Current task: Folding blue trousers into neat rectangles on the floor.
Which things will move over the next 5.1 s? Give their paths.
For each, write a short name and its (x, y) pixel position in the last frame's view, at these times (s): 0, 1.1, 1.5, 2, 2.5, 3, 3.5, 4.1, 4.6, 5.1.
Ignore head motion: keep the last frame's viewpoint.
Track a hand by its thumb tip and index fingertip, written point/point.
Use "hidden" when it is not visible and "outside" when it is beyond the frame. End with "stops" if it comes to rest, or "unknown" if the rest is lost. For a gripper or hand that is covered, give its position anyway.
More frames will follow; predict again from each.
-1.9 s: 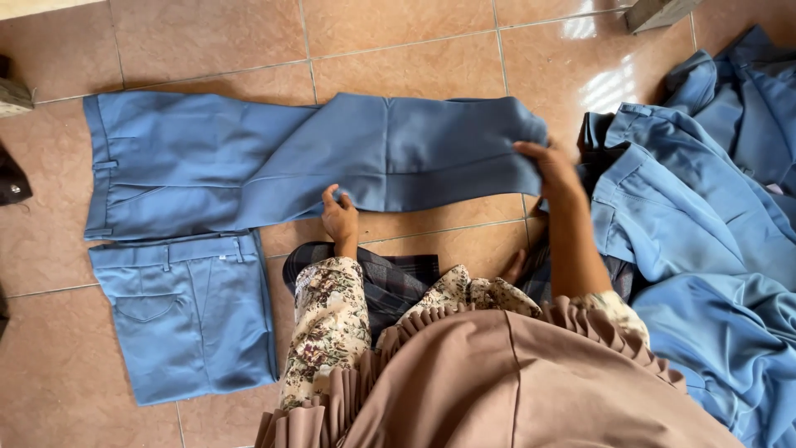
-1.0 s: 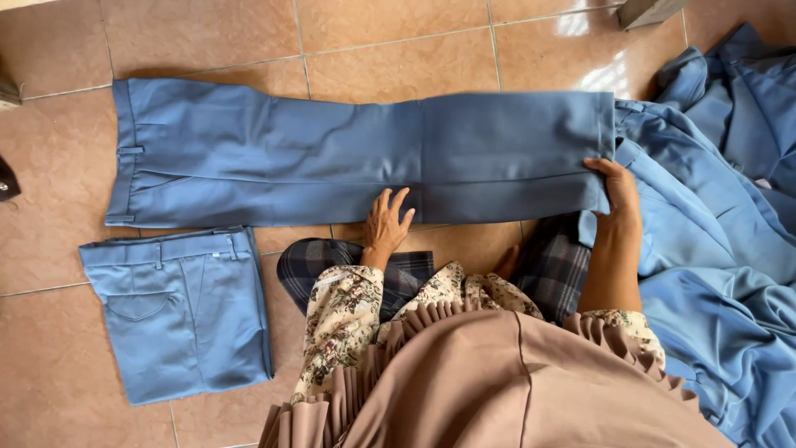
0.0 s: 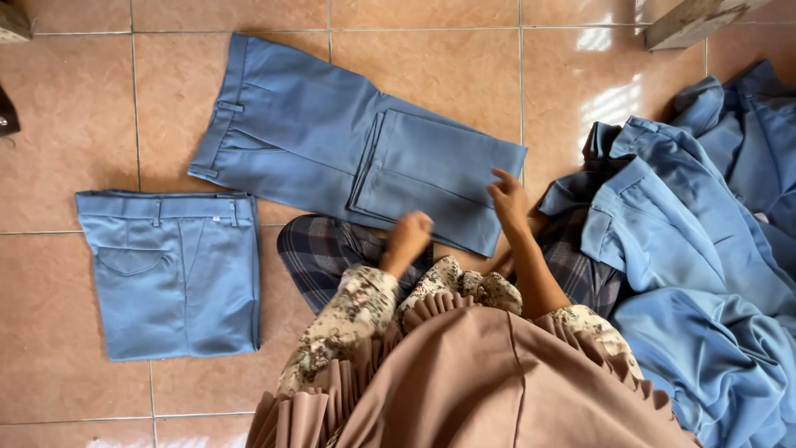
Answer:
blue trousers: (361, 147) (459, 165) (446, 177) (453, 171) (446, 184) (377, 156) (438, 147) stops
left hand: (429, 224)/(431, 225) (456, 236)/(460, 199) (483, 287)/(475, 271) (386, 196)/(362, 181) (403, 208)/(384, 205) (392, 138)/(374, 126) (358, 179)/(354, 178) (392, 193)/(377, 192) (379, 192)/(376, 193) (376, 188)/(367, 192)
right hand: (488, 188)/(493, 172) (572, 171)/(593, 141) (438, 187)/(454, 153) (445, 250)/(461, 213) (451, 259)/(463, 212) (453, 241)/(448, 227) (484, 226)/(494, 208) (490, 215)/(491, 214) (495, 216)/(496, 218) (499, 214)/(501, 216)

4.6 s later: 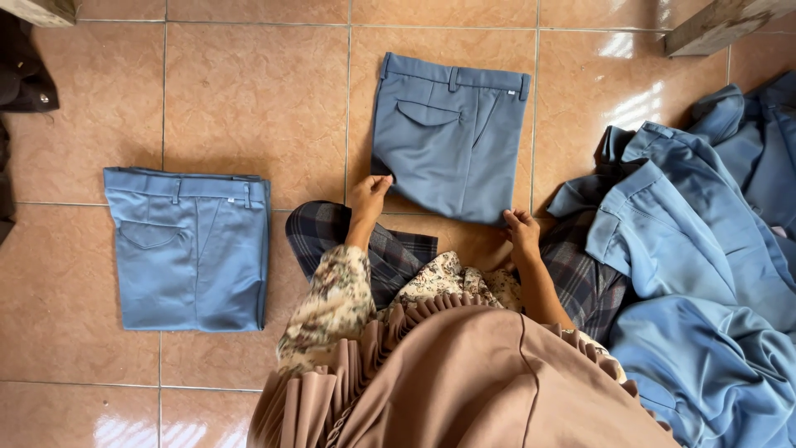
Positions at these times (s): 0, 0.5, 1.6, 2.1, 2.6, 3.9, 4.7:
left hand: (390, 180)/(387, 180) (387, 176)/(378, 180) (388, 154)/(383, 165) (395, 155)/(386, 159) (369, 179)/(362, 190) (394, 196)/(377, 192) (402, 207)/(381, 176)
right hand: (507, 211)/(508, 212) (511, 208)/(514, 211) (521, 197)/(525, 198) (524, 201)/(525, 201) (516, 210)/(521, 209) (514, 206)/(519, 207) (517, 207)/(526, 202)

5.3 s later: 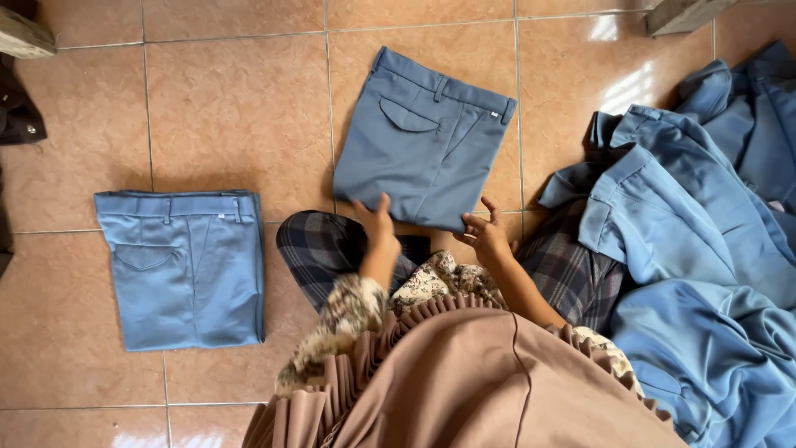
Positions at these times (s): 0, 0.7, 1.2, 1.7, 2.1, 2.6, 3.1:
blue trousers: (423, 143) (411, 172) (319, 178) (147, 281) (172, 279) (158, 288) (153, 274)
left hand: (382, 195)/(352, 201) (412, 212)/(393, 208) (276, 208)/(271, 210) (162, 338)/(159, 348) (219, 340)/(201, 352) (189, 355)/(164, 368) (201, 246)/(159, 242)
right hand: (466, 215)/(483, 198) (498, 178)/(495, 183) (397, 94)/(400, 85) (207, 206)/(235, 178) (228, 219)/(242, 195) (222, 218)/(207, 191) (239, 215)/(215, 186)

